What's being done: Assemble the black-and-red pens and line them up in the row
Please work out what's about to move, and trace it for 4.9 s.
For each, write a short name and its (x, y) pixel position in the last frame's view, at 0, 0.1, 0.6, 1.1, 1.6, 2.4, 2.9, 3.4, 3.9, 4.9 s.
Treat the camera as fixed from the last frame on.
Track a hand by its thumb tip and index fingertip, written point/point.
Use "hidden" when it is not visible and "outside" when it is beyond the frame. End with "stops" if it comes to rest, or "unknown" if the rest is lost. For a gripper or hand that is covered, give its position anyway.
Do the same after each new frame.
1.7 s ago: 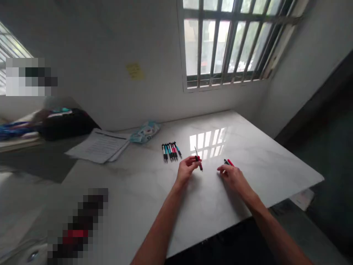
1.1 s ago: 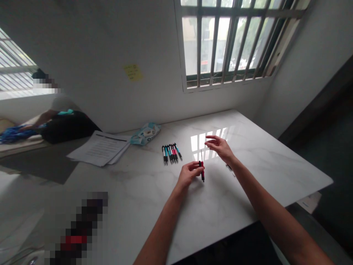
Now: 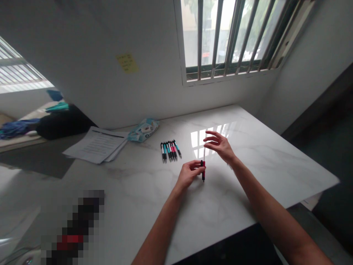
red pen with black clicker: (204, 171) (204, 171) (204, 171) (201, 169) (198, 167) (183, 158) (189, 159) stops
black pen grip section: (201, 164) (201, 164) (201, 164) (199, 161) (201, 151) (205, 149) (199, 155) stops
left hand: (207, 168)/(205, 164) (207, 168)/(205, 164) (207, 168)/(206, 164) (205, 166)/(204, 161) (202, 165)/(200, 159) (184, 159)/(188, 157) (190, 161)/(193, 159) stops
right hand: (206, 145)/(206, 133) (205, 146)/(205, 133) (205, 146)/(204, 135) (201, 163)/(199, 157) (204, 150)/(204, 148) (203, 152)/(201, 148) (199, 157)/(197, 154) (199, 155)/(196, 154) (199, 155)/(200, 160) (199, 158)/(200, 159)

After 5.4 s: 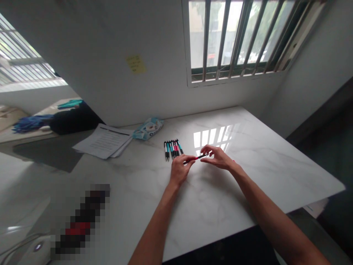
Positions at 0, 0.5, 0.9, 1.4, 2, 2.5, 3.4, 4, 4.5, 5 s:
red pen with black clicker: (194, 158) (195, 159) (193, 163) (196, 152) (180, 147) stops
black pen grip section: hidden hidden (232, 165) (232, 165) (232, 165) (232, 165) (232, 165) (214, 166) (203, 165) (206, 168)
left hand: (195, 160)/(197, 159) (196, 160)/(198, 159) (192, 159)/(193, 154) (176, 152)/(176, 148) (176, 155)/(178, 150) (178, 156)/(181, 152) (188, 158)/(192, 155) (212, 169)/(207, 161) (208, 166)/(208, 164) (210, 169)/(210, 167)
right hand: (201, 158)/(202, 156) (202, 155)/(205, 158) (197, 163)/(200, 164) (202, 155)/(203, 156) (185, 151)/(185, 148) (185, 152)/(185, 150) (237, 169)/(225, 157) (217, 172)/(209, 157) (231, 164)/(228, 156) (219, 166)/(218, 160)

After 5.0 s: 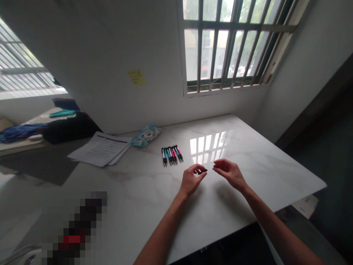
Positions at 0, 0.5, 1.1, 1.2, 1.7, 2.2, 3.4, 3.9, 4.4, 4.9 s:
red pen with black clicker: (232, 172) (232, 172) (232, 172) (232, 172) (232, 172) hidden (207, 176) stops
black pen grip section: (202, 172) (203, 172) (203, 172) (203, 172) (203, 172) (198, 163) (201, 167) (200, 166) (204, 169) (204, 169)
left hand: (206, 172)/(206, 171) (207, 173)/(207, 171) (207, 173)/(207, 172) (207, 173)/(207, 172) (208, 174)/(207, 172) (203, 167)/(201, 162) (207, 171)/(206, 166) (205, 170)/(203, 163) (207, 173)/(201, 156) (208, 173)/(202, 156)
right hand: (215, 169)/(214, 164) (209, 171)/(209, 167) (208, 172)/(209, 173) (209, 171)/(210, 176) (209, 169)/(212, 180) (220, 166)/(220, 169) (227, 171)/(227, 171) (232, 173)/(231, 176) (212, 166)/(210, 165) (215, 167)/(212, 165)

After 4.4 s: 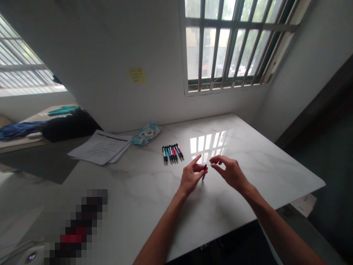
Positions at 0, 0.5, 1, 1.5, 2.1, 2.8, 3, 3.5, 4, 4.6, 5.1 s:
thin pen refill: (229, 169) (229, 169) (229, 169) (229, 169) (229, 169) (231, 168) (232, 167) (233, 167) (220, 151) (206, 161) (206, 160)
right hand: (213, 165)/(211, 163) (216, 166)/(213, 164) (210, 204)/(209, 203) (231, 181)/(229, 182) (222, 178)/(221, 180) (213, 168)/(209, 164) (228, 169)/(228, 164) (235, 171)/(235, 173) (224, 154)/(221, 153) (206, 164)/(205, 164) (228, 170)/(227, 171)

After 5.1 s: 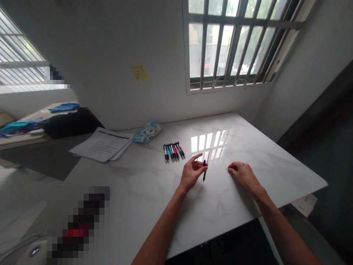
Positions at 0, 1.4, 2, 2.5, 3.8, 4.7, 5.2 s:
red pen with black clicker: (205, 172) (206, 176) (205, 174) (194, 164) (189, 161) (191, 162) (194, 164)
black pen grip section: (204, 163) (204, 164) (203, 162) (213, 144) (210, 152) (208, 156) (203, 160)
thin pen refill: (208, 158) (207, 159) (206, 158) (201, 154) (198, 157) (199, 158) hidden
small pen spring: (228, 169) (207, 152) hidden hidden hidden hidden hidden
left hand: (208, 168)/(203, 155) (209, 167)/(203, 158) (207, 166)/(199, 155) (198, 162)/(198, 160) (192, 162)/(195, 157) (193, 163)/(196, 157) (197, 165)/(199, 158)
right hand: (229, 169)/(228, 170) (208, 151)/(207, 148) (205, 166)/(202, 164) (214, 145)/(211, 143) (210, 155)/(206, 151) (209, 158)/(204, 155) (202, 162)/(201, 160)

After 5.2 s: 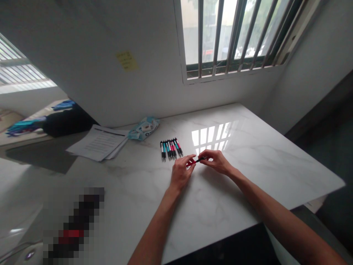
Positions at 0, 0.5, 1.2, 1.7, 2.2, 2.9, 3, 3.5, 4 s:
red pen with black clicker: (191, 163) (192, 163) (192, 163) (193, 163) (193, 164) (186, 148) (182, 147) hidden hidden
bunch of teal, red and black pens: (171, 149) (171, 149) (171, 149) (171, 149) (171, 149) (171, 149) (171, 149) (162, 150) (187, 146)
left hand: (195, 164)/(197, 156) (194, 164)/(196, 155) (196, 164)/(197, 155) (196, 164)/(197, 156) (195, 164)/(197, 156) (164, 155)/(156, 150) (164, 156)/(157, 150) (152, 157)/(144, 149) (158, 156)/(153, 148)
right hand: (200, 161)/(198, 159) (202, 159)/(202, 161) (202, 161)/(203, 161) (201, 161)/(204, 164) (201, 163)/(203, 164) (192, 152)/(194, 153) (185, 151)/(188, 152) (157, 151)/(170, 139) (191, 147)/(191, 146)

